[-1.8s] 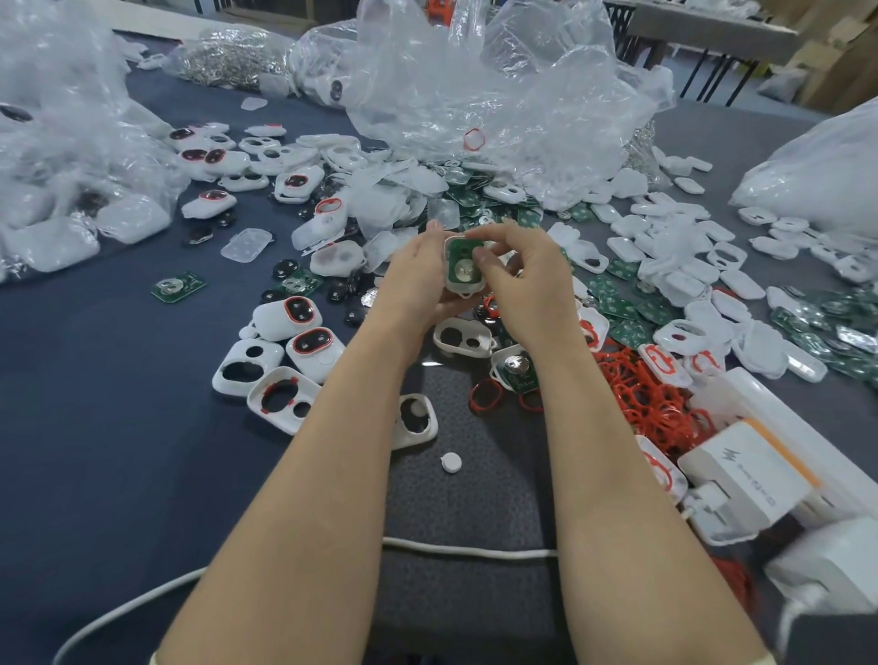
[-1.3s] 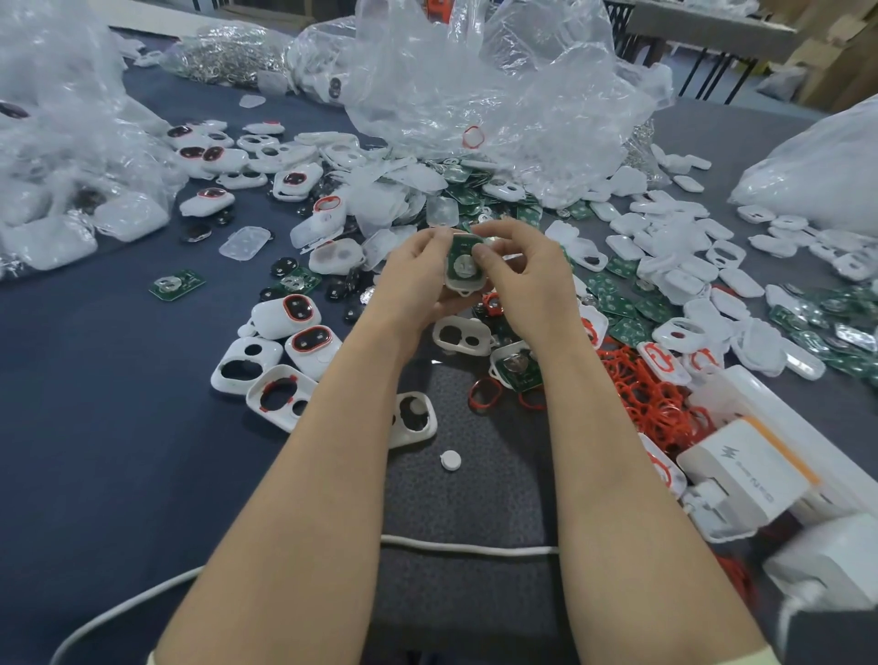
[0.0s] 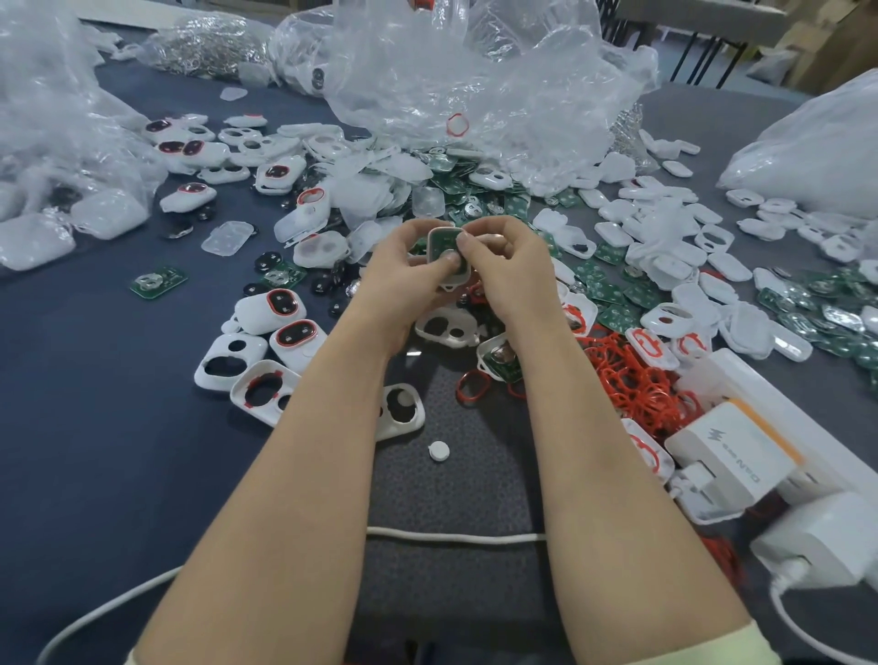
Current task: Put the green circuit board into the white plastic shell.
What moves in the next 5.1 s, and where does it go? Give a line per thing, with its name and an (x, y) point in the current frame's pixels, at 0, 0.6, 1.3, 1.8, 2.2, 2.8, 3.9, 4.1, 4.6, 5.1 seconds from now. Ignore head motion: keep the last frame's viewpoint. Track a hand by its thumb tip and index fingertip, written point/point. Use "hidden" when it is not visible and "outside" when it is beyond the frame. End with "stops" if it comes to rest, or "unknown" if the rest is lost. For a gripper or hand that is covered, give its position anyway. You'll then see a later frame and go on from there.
green circuit board: (444, 247) (449, 241) (452, 241) (435, 234) (431, 235) (404, 210) (450, 200) (443, 214) (410, 213) (419, 215)
white shell with red-rimmed black face: (447, 256) (451, 249) (453, 248) (437, 239) (432, 241) (407, 216) (451, 205) (444, 218) (413, 218) (422, 222)
translucent cover: hidden hidden hidden hidden hidden hidden (560, 162) (491, 186) (455, 215) (455, 207)
empty white shell with two holes: hidden hidden hidden hidden (522, 235) (452, 280) stops
left hand: (456, 257)/(454, 233) (454, 253)/(460, 226) (457, 253)/(463, 226) (438, 242)/(438, 217) (434, 243)/(432, 219) (409, 218)/(403, 191) (456, 206)/(449, 183) (447, 222)/(443, 194) (420, 221)/(412, 198) (430, 220)/(423, 196)
right hand: (459, 237)/(459, 233) (463, 237)/(461, 230) (466, 237)/(461, 230) (552, 271)/(551, 257) (543, 237)/(532, 240) (538, 229)/(528, 211) (558, 156)/(551, 143) (516, 193)/(516, 171) (472, 223)/(472, 194) (478, 218)/(476, 213)

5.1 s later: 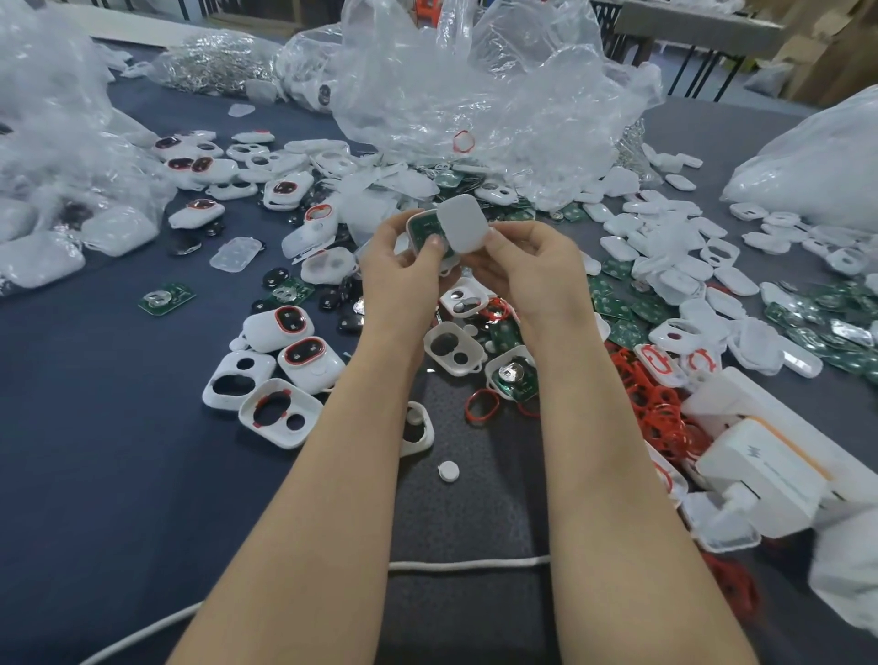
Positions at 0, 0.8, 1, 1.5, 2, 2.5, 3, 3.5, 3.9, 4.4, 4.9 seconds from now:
white shell with red-rimmed black face: (429, 239) (428, 241) (427, 242) (430, 240) (428, 247) (422, 241) (461, 244) (488, 250) (456, 235) (441, 247) (439, 261)
translucent cover: (462, 224) (429, 233) (426, 234) (429, 234) (428, 243) (420, 235) (461, 239) (487, 247) (455, 230) (441, 244) (439, 258)
left hand: (438, 237)/(432, 213) (423, 235)/(424, 217) (416, 239)/(417, 217) (404, 239)/(417, 216) (414, 236)/(420, 223) (429, 239)/(426, 217) (463, 238)/(470, 218) (475, 258)/(472, 260) (450, 249)/(448, 251) (445, 236)/(444, 217) (435, 245)/(438, 240)
right hand: (486, 234)/(484, 229) (449, 249)/(454, 247) (428, 250)/(442, 224) (417, 251)/(441, 216) (419, 248)/(443, 234) (437, 239)/(439, 224) (471, 225)/(455, 234) (500, 219)/(480, 229) (463, 250)/(450, 247) (454, 247)/(439, 238) (450, 250)/(441, 248)

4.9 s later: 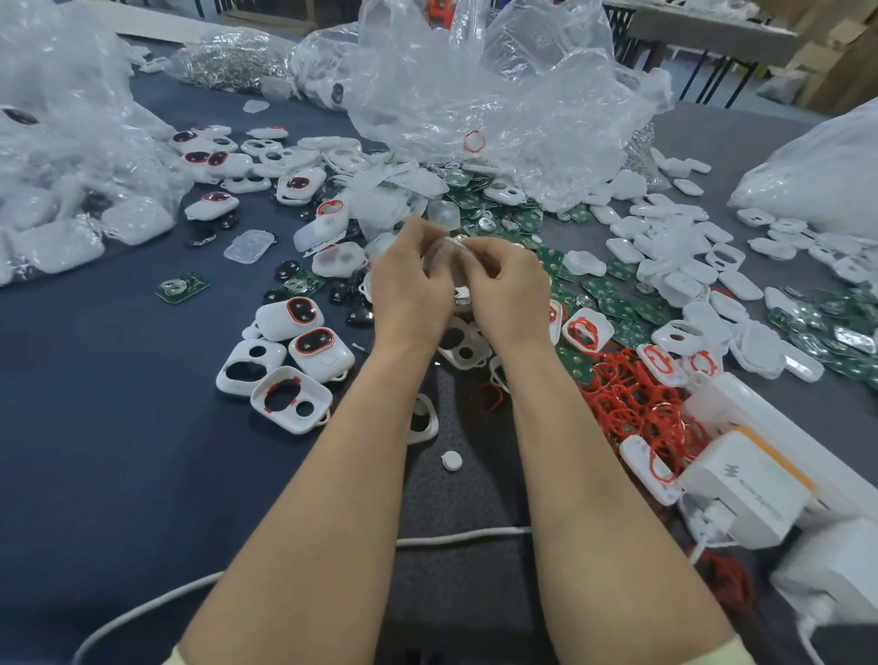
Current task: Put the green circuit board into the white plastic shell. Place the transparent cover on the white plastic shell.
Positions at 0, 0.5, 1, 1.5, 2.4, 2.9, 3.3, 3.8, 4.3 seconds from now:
white shell with red-rimmed black face: (447, 258) (456, 253) (435, 238) (453, 243) (463, 260) (471, 265) (470, 270) (462, 277) (453, 244)
translucent cover: (447, 255) (456, 252) hidden hidden hidden hidden (469, 266) (462, 274) (454, 242)
left hand: (444, 242)/(447, 237) (440, 240)/(450, 233) (429, 241)/(427, 225) (445, 245)/(450, 231) (450, 257)/(453, 256) (452, 264)/(444, 243) (434, 269)/(452, 252) (430, 269)/(453, 255) (420, 233)/(449, 223)
right hand: (458, 248)/(449, 246) (464, 247)/(455, 245) (448, 245)/(448, 230) (461, 245)/(462, 242) (459, 249)/(451, 237) (475, 271)/(456, 253) (474, 263)/(465, 257) (454, 269)/(456, 267) (438, 275)/(434, 274)

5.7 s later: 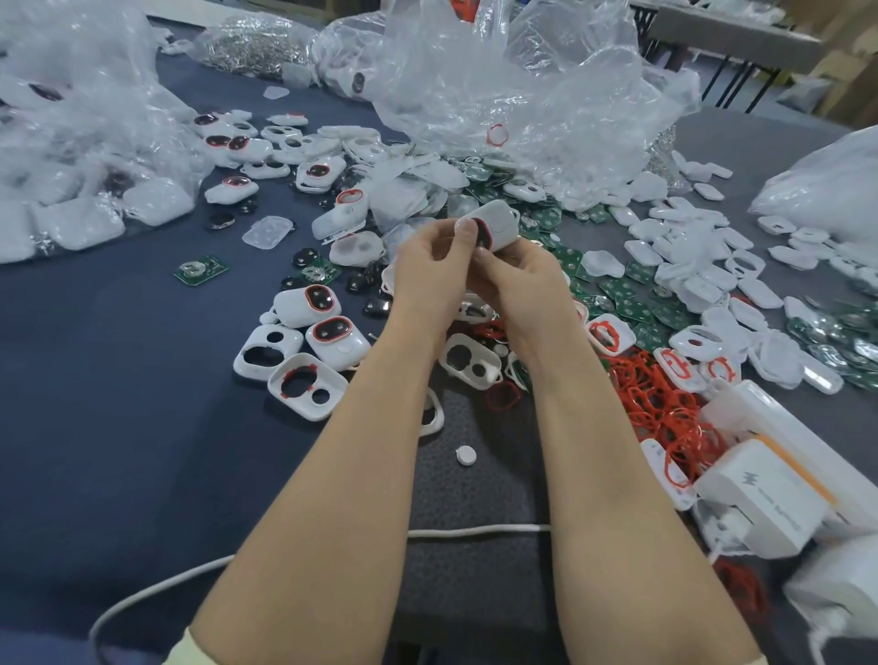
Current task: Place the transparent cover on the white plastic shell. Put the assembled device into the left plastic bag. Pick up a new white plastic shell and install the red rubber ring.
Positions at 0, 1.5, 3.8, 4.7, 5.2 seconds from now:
white shell with red-rimmed black face: (490, 226) (474, 244) (235, 134) (251, 157) (251, 157)
white plastic shell: (266, 170) (266, 170) hidden (391, 144) (465, 218)
left hand: (467, 222)/(477, 229) (454, 230)/(468, 226) (218, 138)/(237, 142) (393, 136)/(405, 159) (464, 218)/(471, 224)
right hand: (470, 253)/(462, 245) (466, 246)/(461, 251) (271, 164)/(265, 162) (420, 164)/(406, 146) (530, 299)/(528, 300)

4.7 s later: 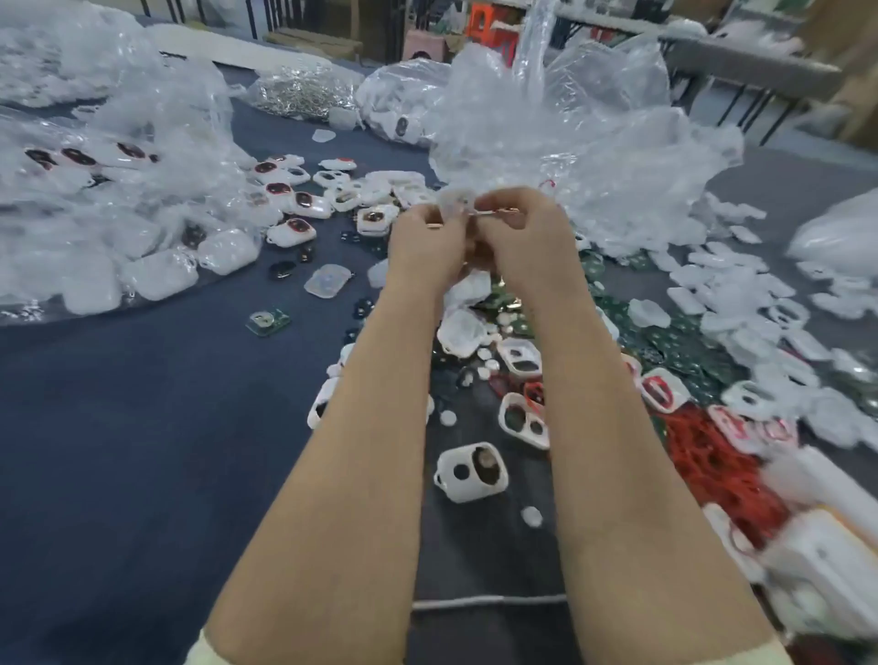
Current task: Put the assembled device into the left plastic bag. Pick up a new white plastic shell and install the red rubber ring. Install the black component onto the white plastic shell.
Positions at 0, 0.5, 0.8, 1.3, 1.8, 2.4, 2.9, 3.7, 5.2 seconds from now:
white plastic shell: (456, 208) (532, 286) (524, 288) (542, 302) (550, 305) (560, 310) (555, 312) (555, 303) (435, 261)
red rubber ring: hidden (536, 396) (527, 377) (542, 312) (545, 309) (551, 313) (546, 319) (545, 306) (437, 264)
left hand: (457, 201)/(468, 223) (524, 280)/(532, 287) (514, 284)/(522, 292) (531, 293)/(532, 301) (528, 298)/(547, 303) (536, 301)/(566, 308) (543, 307)/(559, 309) (531, 306)/(551, 298) (423, 258)/(429, 264)
right hand: (483, 229)/(472, 213) (587, 360)/(584, 360) (523, 382)/(536, 387) (561, 310)/(557, 290) (561, 303)/(562, 300) (565, 306)/(563, 305) (563, 307)/(561, 307) (559, 299)/(552, 308) (490, 295)/(473, 276)

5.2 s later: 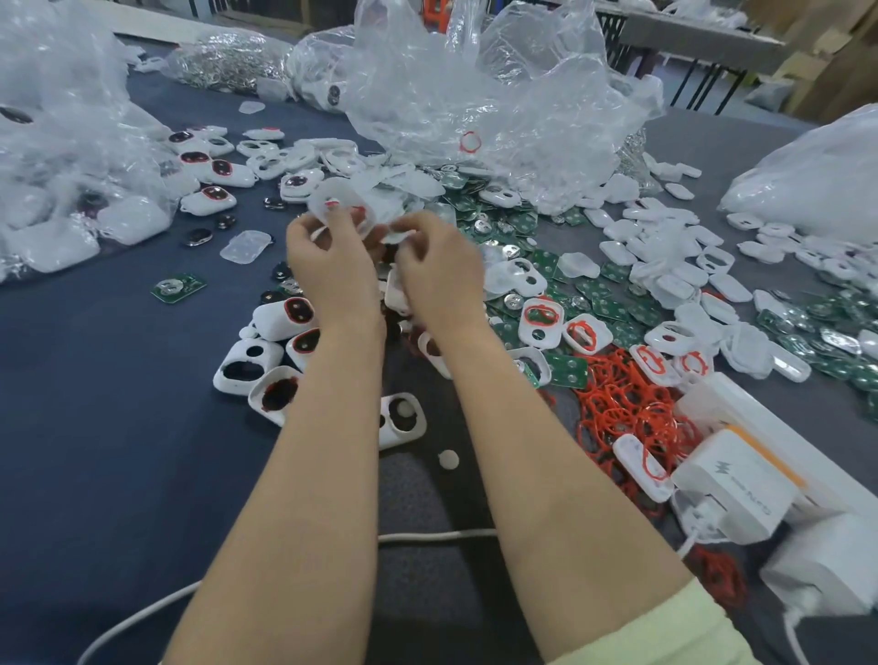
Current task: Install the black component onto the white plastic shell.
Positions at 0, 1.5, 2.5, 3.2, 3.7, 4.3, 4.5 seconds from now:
white plastic shell: (342, 207) (452, 236) (454, 239) (469, 236) (465, 244) (461, 241) (456, 238)
red rubber ring: (350, 214) (456, 244) hidden hidden hidden hidden hidden
black oval component: (391, 247) (466, 237) (453, 253) (464, 250) (458, 259) (455, 237) (458, 238)
left hand: (334, 208)/(338, 212) (448, 255)/(454, 241) (453, 256)/(461, 237) (461, 258)/(469, 239) (446, 266)/(462, 246) (445, 243)/(444, 224) (439, 241)/(448, 229)
right hand: (409, 244)/(392, 227) (483, 235)/(481, 229) (471, 247)/(466, 240) (474, 239)/(473, 242) (470, 255)/(470, 251) (472, 247)/(476, 249) (458, 246)/(465, 230)

